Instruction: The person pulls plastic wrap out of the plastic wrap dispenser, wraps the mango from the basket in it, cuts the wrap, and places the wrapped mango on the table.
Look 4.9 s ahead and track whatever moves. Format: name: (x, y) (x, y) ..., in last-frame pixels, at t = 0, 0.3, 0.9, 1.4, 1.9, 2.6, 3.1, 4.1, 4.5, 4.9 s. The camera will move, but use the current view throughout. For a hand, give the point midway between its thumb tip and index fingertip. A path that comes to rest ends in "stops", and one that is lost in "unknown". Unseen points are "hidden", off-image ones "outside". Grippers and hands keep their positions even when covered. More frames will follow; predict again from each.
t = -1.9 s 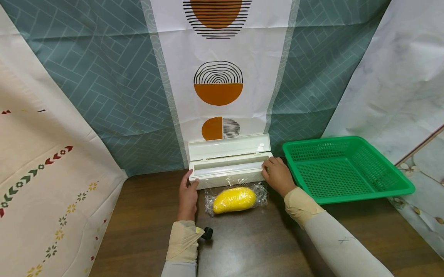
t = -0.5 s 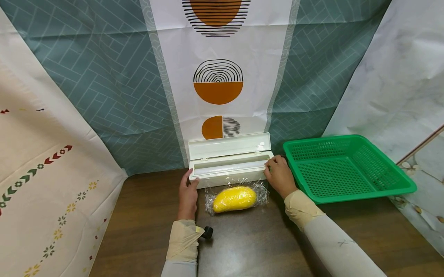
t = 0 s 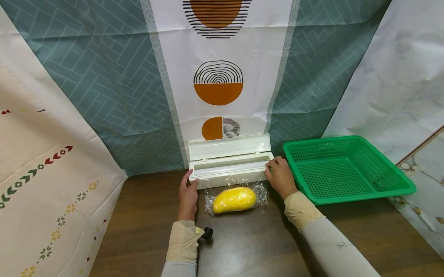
left hand: (193, 175) (193, 175) (192, 175) (192, 174) (192, 174) (191, 174) (190, 174) (189, 174) (196, 179) (214, 189)
right hand: (266, 167) (267, 167) (269, 167) (269, 166) (269, 166) (269, 166) (269, 166) (270, 166) (269, 166) (247, 176)

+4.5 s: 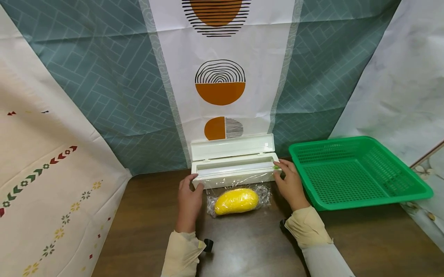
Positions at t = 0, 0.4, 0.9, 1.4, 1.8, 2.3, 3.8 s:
left hand: (198, 179) (215, 190) (226, 201) (228, 203) (228, 201) (228, 201) (232, 207)
right hand: (273, 167) (250, 178) (238, 201) (240, 201) (240, 200) (240, 199) (242, 203)

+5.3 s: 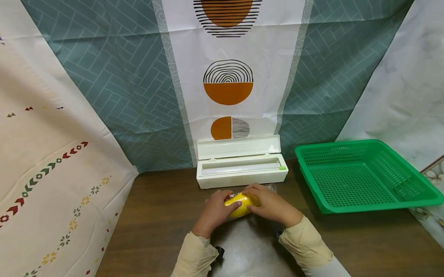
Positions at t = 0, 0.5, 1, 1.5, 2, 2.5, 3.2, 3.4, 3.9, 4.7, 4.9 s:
right hand: (244, 201) (243, 199) (242, 198) (242, 200) (240, 207) (238, 196) stops

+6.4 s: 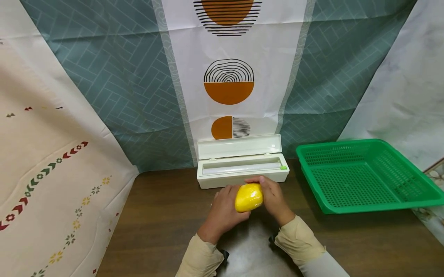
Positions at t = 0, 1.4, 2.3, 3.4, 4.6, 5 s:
left hand: (244, 200) (247, 199) (241, 197) (236, 184) (224, 182) (221, 181)

